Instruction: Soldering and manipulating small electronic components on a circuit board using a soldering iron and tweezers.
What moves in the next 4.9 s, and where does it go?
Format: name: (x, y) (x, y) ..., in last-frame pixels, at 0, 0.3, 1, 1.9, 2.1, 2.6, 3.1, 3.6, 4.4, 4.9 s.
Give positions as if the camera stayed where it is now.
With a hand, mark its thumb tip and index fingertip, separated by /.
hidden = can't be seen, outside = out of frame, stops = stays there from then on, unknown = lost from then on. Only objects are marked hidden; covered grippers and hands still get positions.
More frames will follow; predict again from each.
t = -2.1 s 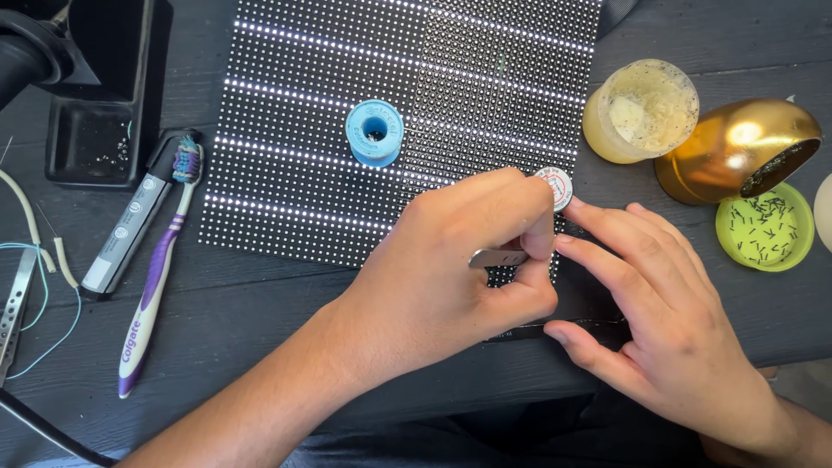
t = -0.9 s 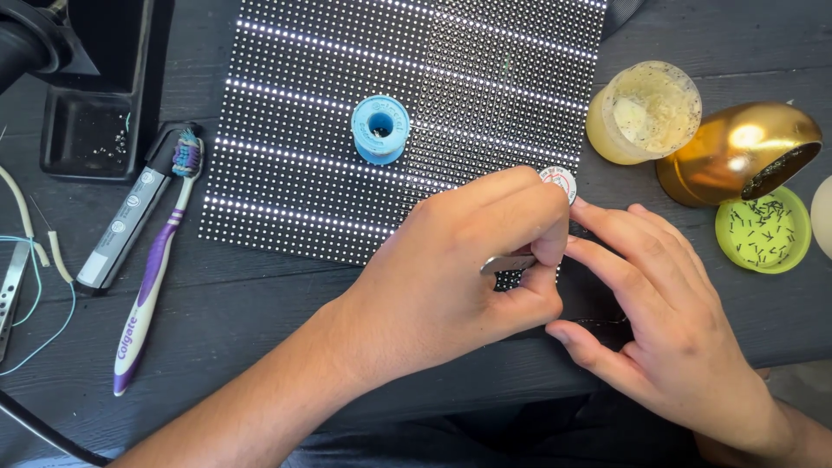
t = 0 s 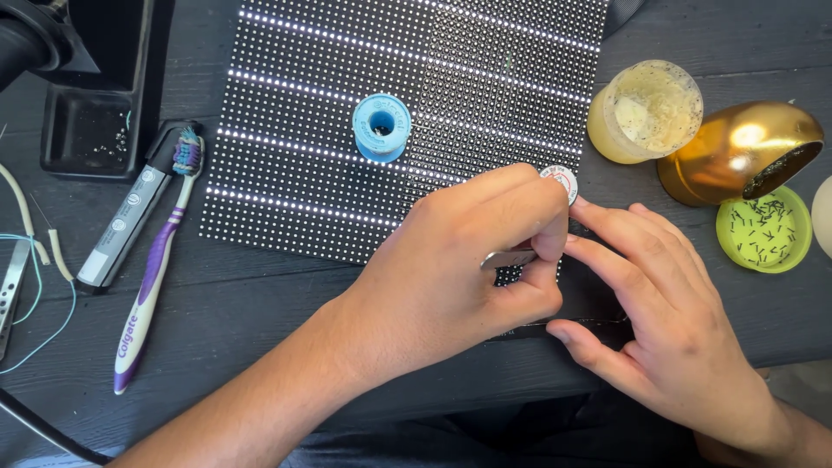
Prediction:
silver perforated tweezers: (514, 259) (514, 252) (554, 266) (533, 273) (574, 318) (642, 367) (567, 270) (574, 264) (530, 250) (512, 276)
left hand: (536, 256)/(535, 262) (543, 259)/(548, 264) (578, 263)/(585, 280) (572, 288)/(579, 295) (624, 327)/(619, 343) (695, 361)/(721, 361) (626, 257)/(627, 247) (626, 260)/(629, 250) (567, 247)/(596, 237) (519, 275)/(542, 261)
right hand: (553, 325)/(567, 244) (562, 324)/(571, 239) (618, 342)/(642, 258) (579, 353)/(597, 262) (584, 351)/(614, 251) (675, 314)/(645, 292) (667, 355)/(691, 342) (701, 324)/(741, 322) (560, 337)/(592, 241) (544, 324)/(565, 236)

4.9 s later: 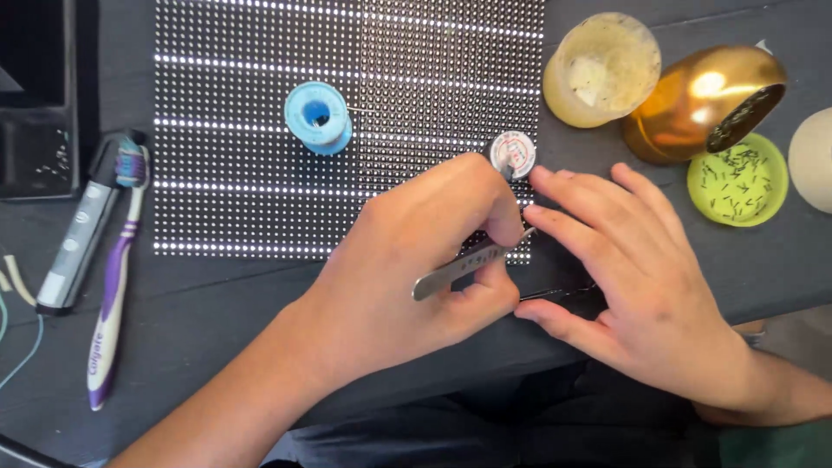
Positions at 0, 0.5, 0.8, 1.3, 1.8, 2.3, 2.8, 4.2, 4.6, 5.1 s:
left hand: (479, 260)/(498, 244) (462, 263)/(474, 243) (463, 265)/(471, 249) (459, 265)/(466, 245) (462, 267)/(469, 250) (461, 269)/(466, 250) (461, 268)/(464, 250) (466, 265)/(469, 249) (470, 263)/(481, 251) (471, 269)/(480, 254)

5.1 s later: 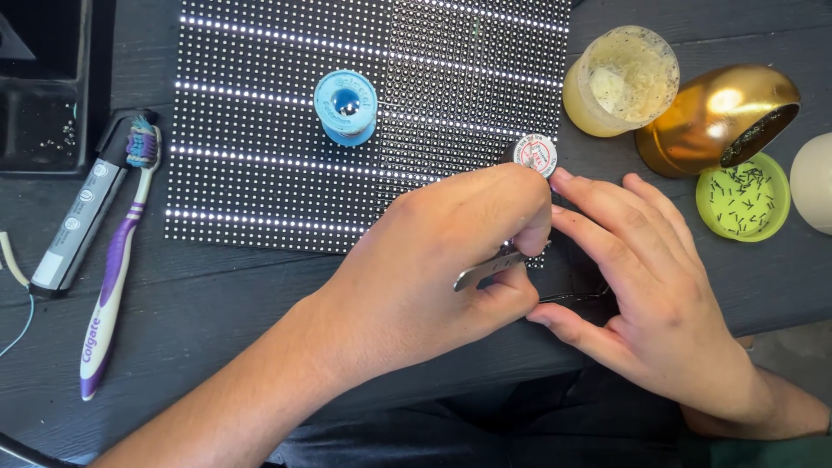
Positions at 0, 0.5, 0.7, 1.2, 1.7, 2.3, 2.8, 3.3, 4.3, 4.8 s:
silver perforated tweezers: (495, 265) (493, 265) (493, 267) (492, 258) (485, 219) (498, 231) (502, 234) (517, 242) stops
left hand: (498, 271)/(514, 255) (498, 272)/(511, 259) (497, 271)/(508, 259) (494, 265)/(507, 249) (503, 230)/(506, 212) (506, 242)/(520, 228) (512, 244)/(546, 237) (525, 246)/(559, 242) stops
right hand: (530, 309)/(551, 213) (532, 309)/(548, 215) (531, 308)/(548, 214) (530, 310)/(549, 214) (532, 315)/(550, 217) (531, 314)/(549, 216) (539, 310)/(562, 216) (549, 311)/(570, 215) stops

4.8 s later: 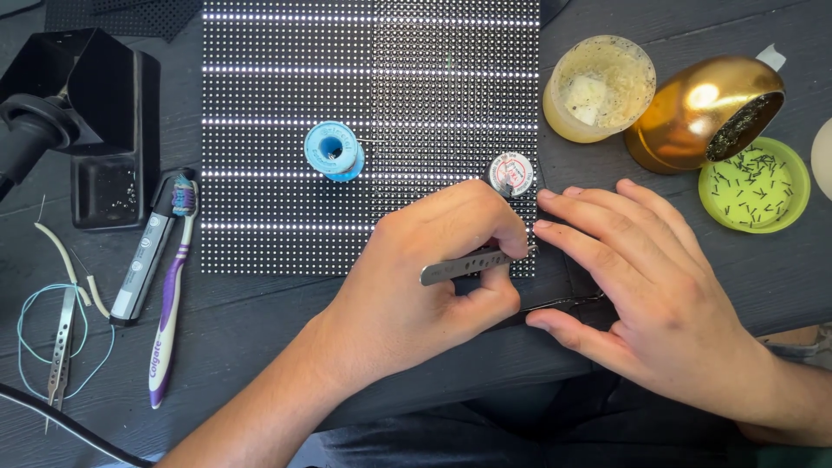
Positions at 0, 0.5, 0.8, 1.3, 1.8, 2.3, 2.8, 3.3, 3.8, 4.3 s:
silver perforated tweezers: (474, 263) (475, 264) (476, 265) (476, 266) (477, 266) (471, 261) (455, 252) (470, 205) (490, 206) (453, 185)
left hand: (490, 264)/(514, 257) (490, 265)/(514, 257) (491, 264)/(512, 260) (489, 265)/(513, 258) (492, 265)/(514, 260) (484, 264)/(507, 252) (463, 265)/(469, 258) (501, 245)/(507, 229) (512, 255)/(519, 231) (469, 225)/(468, 203)
right hand: (531, 316)/(541, 229) (531, 319)/(540, 226) (532, 317)/(540, 229) (532, 316)/(541, 229) (533, 318)/(539, 228) (528, 317)/(539, 230) (516, 319)/(526, 236) (521, 327)/(532, 243) (523, 323)/(541, 233) outside/(528, 418)

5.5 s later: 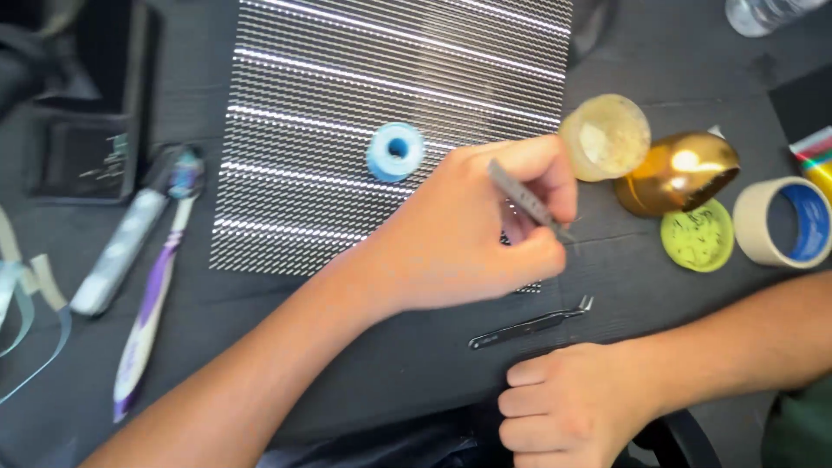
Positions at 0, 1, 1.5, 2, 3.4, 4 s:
silver perforated tweezers: (532, 204) (506, 219) (504, 220) stops
left hand: (541, 254)/(553, 231) (493, 237)/(512, 228) (491, 236)/(509, 229) stops
right hand: (515, 465)/(552, 446) (494, 403)/(500, 400) (497, 391)/(497, 396) (493, 387)/(494, 393) stops

